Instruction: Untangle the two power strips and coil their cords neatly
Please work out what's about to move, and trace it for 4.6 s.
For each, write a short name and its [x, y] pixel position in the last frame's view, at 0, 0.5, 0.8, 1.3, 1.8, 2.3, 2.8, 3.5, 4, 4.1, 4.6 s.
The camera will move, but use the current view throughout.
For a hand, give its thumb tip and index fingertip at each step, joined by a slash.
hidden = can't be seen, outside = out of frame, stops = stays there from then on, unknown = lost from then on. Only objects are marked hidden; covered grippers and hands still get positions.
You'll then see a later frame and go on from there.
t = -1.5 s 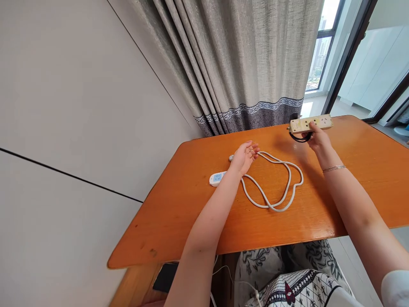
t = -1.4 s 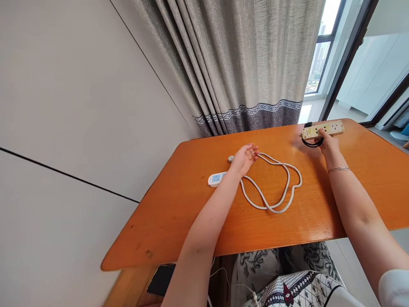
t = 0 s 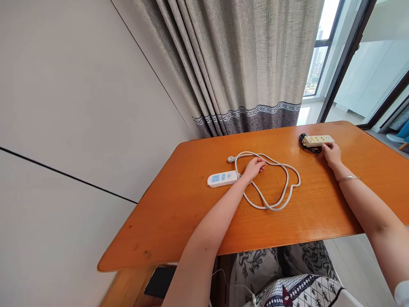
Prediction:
left hand: [264, 162]/[264, 163] [265, 164]/[265, 165] [266, 165]/[266, 165] [266, 165]/[266, 166] [266, 166]/[266, 166] [267, 165]/[266, 166] [248, 151]/[248, 150] [245, 144]/[239, 145] [259, 147]/[255, 143] [269, 154]/[265, 146] [258, 179]/[261, 174]
right hand: [321, 144]/[322, 143] [310, 152]/[307, 149] [310, 152]/[307, 149] [310, 152]/[306, 150] [309, 152]/[306, 149] [331, 141]/[324, 142] [306, 149]/[304, 152] [273, 198]/[265, 190] [273, 179]/[272, 180] [271, 184]/[268, 187] [293, 171]/[284, 169]

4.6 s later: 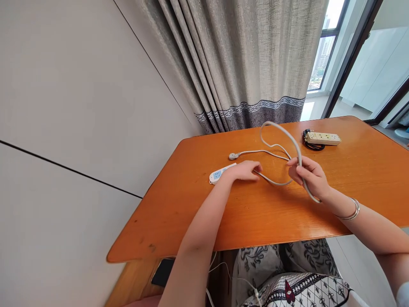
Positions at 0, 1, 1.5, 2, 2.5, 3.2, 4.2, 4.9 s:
white power strip with blue sockets and grey cord: [222, 174] [220, 157] [231, 166] [238, 172] [246, 158] [244, 169] [251, 192] [252, 174]
left hand: [259, 176]/[262, 171] [203, 121]/[197, 126] [212, 124]/[203, 129] [256, 148]/[255, 155] [225, 120]/[228, 133] [253, 141]/[257, 142] [262, 147]/[259, 160] [214, 123]/[218, 142]
right hand: [295, 168]/[286, 166] [275, 211]/[277, 209] [257, 156]/[256, 145] [308, 104]/[301, 120] [264, 151]/[264, 143] [257, 163]/[254, 160] [269, 146]/[270, 151] [263, 154]/[254, 149]

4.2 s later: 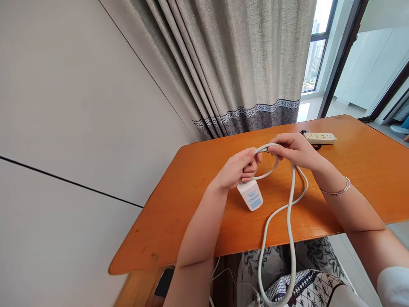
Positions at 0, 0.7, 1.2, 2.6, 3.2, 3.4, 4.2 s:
white power strip with blue sockets and grey cord: [251, 194] [251, 177] [245, 170] [254, 191] [254, 196] [253, 189] [252, 169]
left hand: [258, 150]/[257, 162] [211, 129]/[216, 147] [201, 125]/[218, 145] [258, 152]/[260, 165] [250, 142]/[248, 163] [222, 132]/[228, 150] [197, 115]/[213, 133]
right hand: [265, 148]/[267, 153] [261, 157]/[252, 152] [270, 176]/[254, 161] [260, 159]/[267, 153] [268, 157]/[264, 153] [276, 158]/[268, 151] [261, 150]/[252, 134]

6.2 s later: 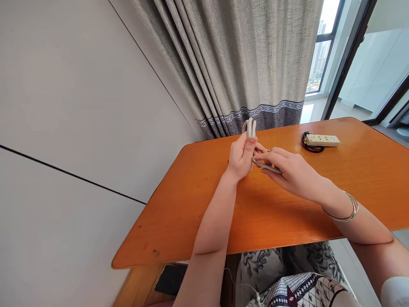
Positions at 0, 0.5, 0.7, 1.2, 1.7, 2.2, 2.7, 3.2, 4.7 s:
white power strip with blue sockets and grey cord: [252, 162] [267, 189] [269, 193] [271, 191] [270, 190] [269, 190] [270, 189] [271, 190] [279, 187]
left hand: [255, 133]/[254, 145] [262, 131]/[262, 154] [261, 136]/[263, 156] [253, 130]/[259, 150] [261, 132]/[266, 154] [265, 137]/[266, 155] [260, 135]/[267, 155] [261, 133]/[265, 158] [252, 134]/[258, 158]
right hand: [264, 169]/[251, 161] [279, 137]/[272, 128] [281, 138]/[271, 148] [282, 128]/[281, 142] [282, 123]/[283, 145] [282, 129]/[291, 144] [281, 129]/[286, 142] [282, 128]/[286, 141] [297, 122]/[281, 146]

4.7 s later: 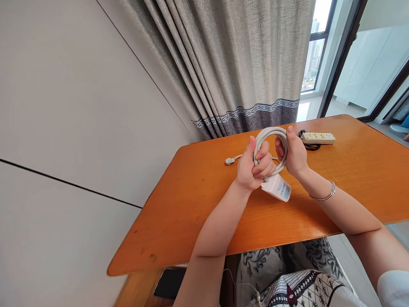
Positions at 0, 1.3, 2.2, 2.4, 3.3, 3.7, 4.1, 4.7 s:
white power strip with blue sockets and grey cord: [276, 186] [245, 159] [231, 153] [236, 143] [270, 188] [266, 176] [251, 162] [249, 150]
left hand: [248, 133]/[254, 157] [164, 128]/[196, 146] [196, 138]/[221, 150] [229, 124]/[239, 146] [264, 143]/[262, 167] [210, 124]/[230, 149] [185, 123]/[214, 145] [246, 129]/[248, 148]
right hand: [291, 121]/[277, 145] [265, 154]/[257, 138] [267, 174]/[254, 165] [265, 169]/[256, 168] [280, 129]/[280, 144] [267, 141]/[264, 149] [270, 167]/[262, 156] [265, 173]/[263, 180]

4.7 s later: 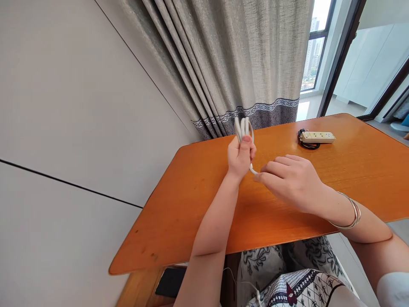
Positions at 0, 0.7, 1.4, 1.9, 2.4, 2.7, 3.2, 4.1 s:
white power strip with blue sockets and grey cord: [248, 149] [267, 185] [271, 188] [268, 185] [257, 171] [262, 158] [269, 138] [266, 141]
left hand: [245, 129]/[247, 147] [265, 140]/[267, 161] [237, 127]/[252, 145] [243, 124]/[257, 140] [196, 117]/[220, 133] [210, 117]/[224, 134] [241, 124]/[254, 136] [242, 126]/[260, 130]
right hand: [264, 172]/[262, 179] [269, 148]/[271, 126] [273, 123]/[264, 136] [275, 123]/[265, 134] [257, 178]/[254, 176] [276, 164]/[266, 155] [278, 132]/[276, 108] [271, 134]/[268, 138]

